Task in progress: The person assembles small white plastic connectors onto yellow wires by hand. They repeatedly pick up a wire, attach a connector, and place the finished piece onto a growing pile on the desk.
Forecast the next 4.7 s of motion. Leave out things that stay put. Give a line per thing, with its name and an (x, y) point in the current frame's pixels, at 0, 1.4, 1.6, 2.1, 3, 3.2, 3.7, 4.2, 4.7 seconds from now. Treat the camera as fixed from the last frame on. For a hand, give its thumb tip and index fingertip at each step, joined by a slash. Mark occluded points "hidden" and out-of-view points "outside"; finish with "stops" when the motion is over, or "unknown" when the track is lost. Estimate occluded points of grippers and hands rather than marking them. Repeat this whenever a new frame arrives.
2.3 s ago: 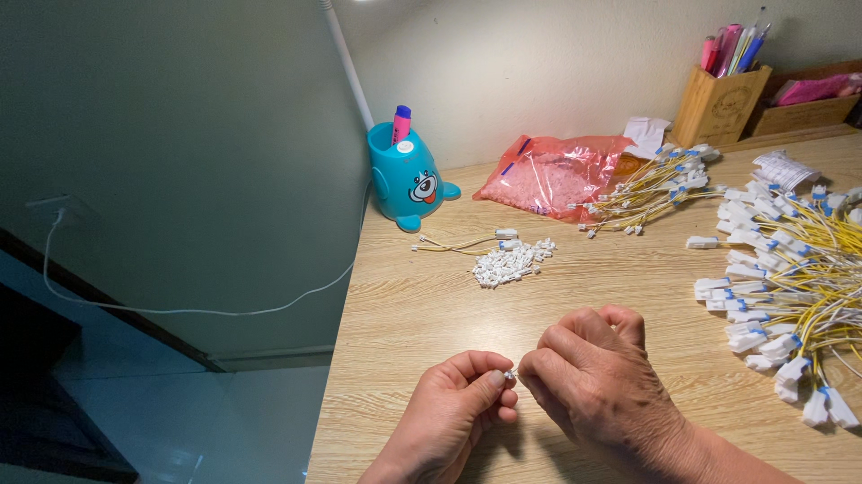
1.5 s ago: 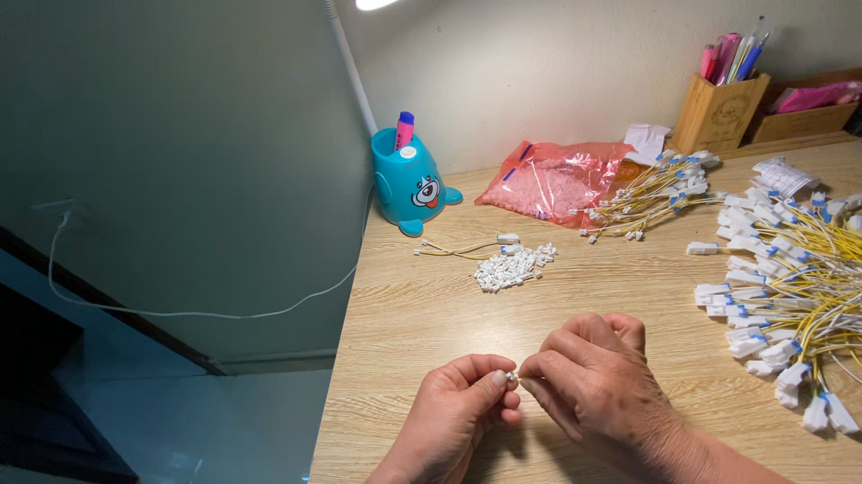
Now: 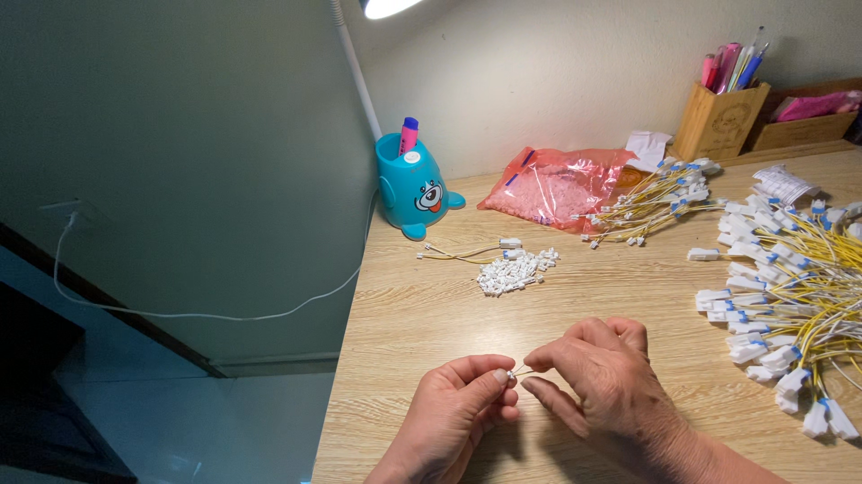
right hand: (525, 381)/(531, 365) (532, 370)/(536, 374) (537, 366)/(544, 370) (531, 370)/(540, 373) (533, 370)/(538, 378) (535, 370)/(540, 381) (530, 371)/(539, 379) stops

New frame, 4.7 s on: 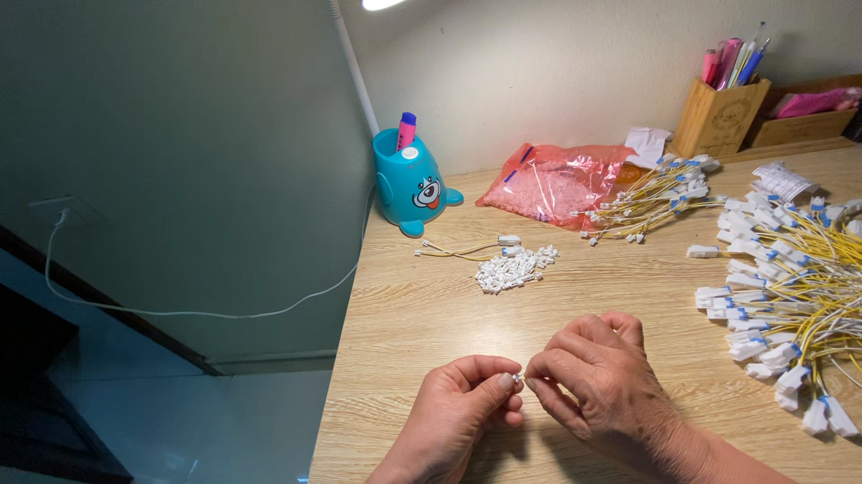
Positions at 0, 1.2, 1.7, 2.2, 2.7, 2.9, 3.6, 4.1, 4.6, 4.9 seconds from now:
small white plastic connector: (519, 378) (521, 382) (496, 366) (516, 374) (521, 373) (520, 374) (511, 369) stops
yellow and white wire pair with plug: (555, 363) (550, 355) (541, 353) (550, 356) stops
left hand: (516, 377)/(518, 373) (520, 379)/(520, 376) (497, 367)/(498, 362) (512, 373)/(516, 365) (518, 373)/(520, 371) (517, 370)/(518, 377) (505, 362)/(512, 361) (506, 370)/(512, 362) stops
right hand: (527, 374)/(534, 378) (528, 381)/(536, 390) (542, 363)/(550, 370) (528, 373)/(533, 374) (531, 370)/(535, 371) (526, 375)/(531, 374) (533, 372)/(541, 378) stops

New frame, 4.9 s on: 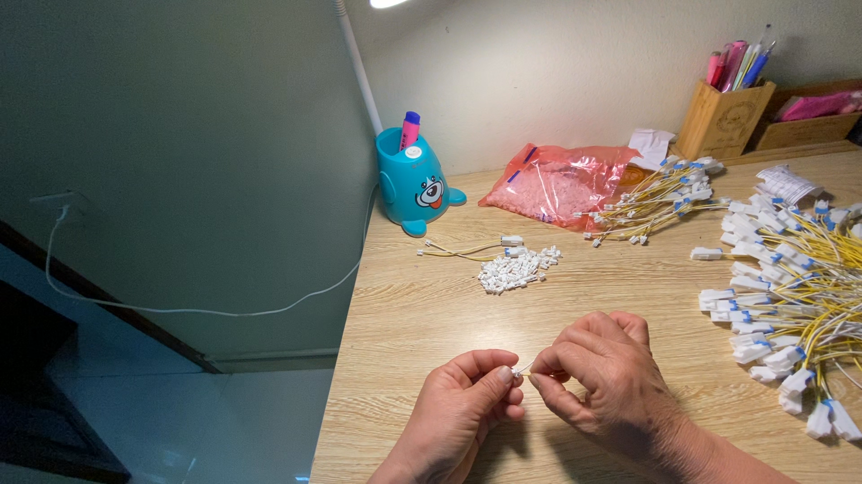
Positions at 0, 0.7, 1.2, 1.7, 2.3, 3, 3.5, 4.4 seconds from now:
small white plastic connector: (516, 374) (521, 376) (523, 379) (520, 374) (522, 376) (500, 362) (511, 370) (516, 376)
yellow and white wire pair with plug: (555, 362) (559, 365) (560, 368) (558, 363) (561, 365) (548, 345) (554, 348) (557, 350)
left hand: (511, 371)/(514, 362) (514, 374)/(513, 359) (518, 375)/(519, 369) (514, 369)/(518, 363) (518, 375)/(515, 365) (497, 362)/(495, 353) (507, 371)/(506, 359) (514, 373)/(507, 354)
right hand: (534, 374)/(542, 381) (535, 377)/(543, 386) (538, 376)/(543, 387) (535, 372)/(540, 380) (532, 376)/(541, 383) (551, 366)/(550, 368) (538, 372)/(543, 379) (540, 378)/(542, 386)

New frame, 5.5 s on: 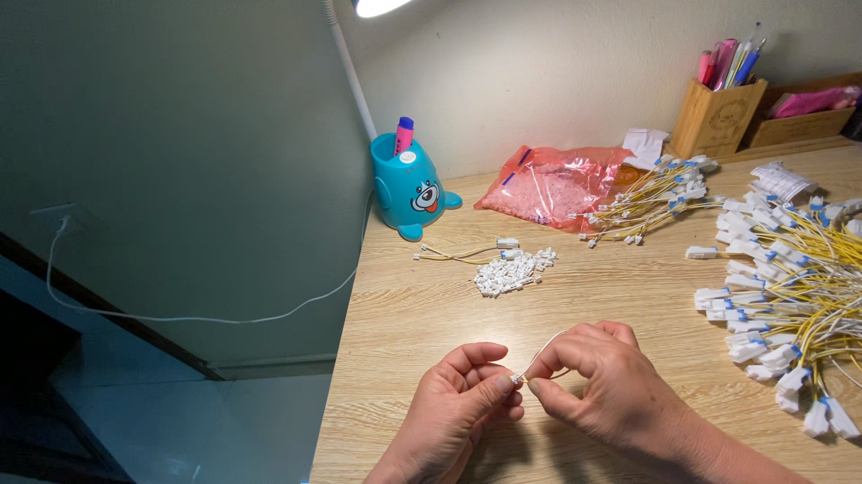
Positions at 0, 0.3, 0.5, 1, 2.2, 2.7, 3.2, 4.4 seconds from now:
small white plastic connector: (517, 379) (518, 379) (519, 380) (522, 385) (512, 370) (507, 363) (509, 366) (514, 368)
left hand: (510, 376)/(505, 355) (512, 378)/(505, 355) (512, 379)/(506, 355) (519, 383)/(513, 364) (510, 368)/(509, 365) (500, 359)/(507, 357) (502, 361)/(510, 360) (508, 364)/(514, 362)

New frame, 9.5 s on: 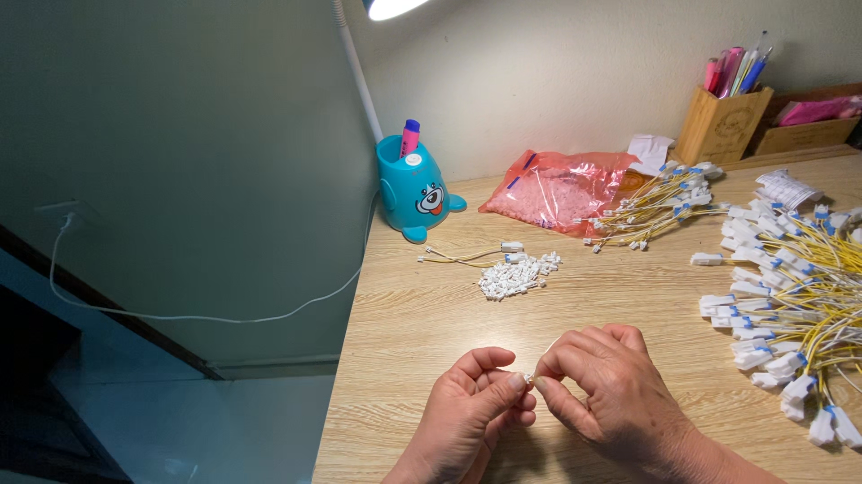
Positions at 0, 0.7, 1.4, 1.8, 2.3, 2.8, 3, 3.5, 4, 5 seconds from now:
small white plastic connector: (528, 379) (529, 384) (523, 380) (528, 385) (525, 385) (506, 381) (477, 370) (466, 361) (469, 358) (458, 348)
yellow and white wire pair with plug: (559, 356) (557, 353) (558, 355) (560, 356) (560, 357) (545, 367) (528, 368) (527, 352) (536, 341) (525, 336)
left hand: (522, 379)/(511, 360) (524, 379)/(511, 360) (517, 376)/(503, 351) (522, 381)/(506, 355) (519, 382)/(503, 353) (500, 379)/(489, 347) (475, 369)/(462, 333) (462, 361)/(451, 331) (467, 361)/(447, 329) (451, 350)/(439, 322)
right hand: (540, 383)/(549, 388) (539, 383)/(550, 392) (535, 385)/(538, 384) (537, 385)/(545, 391) (532, 387)/(542, 391) (551, 384)/(536, 335) (559, 388)/(558, 377) (585, 364)/(568, 339) (600, 336)/(591, 308) (596, 333)/(586, 311)

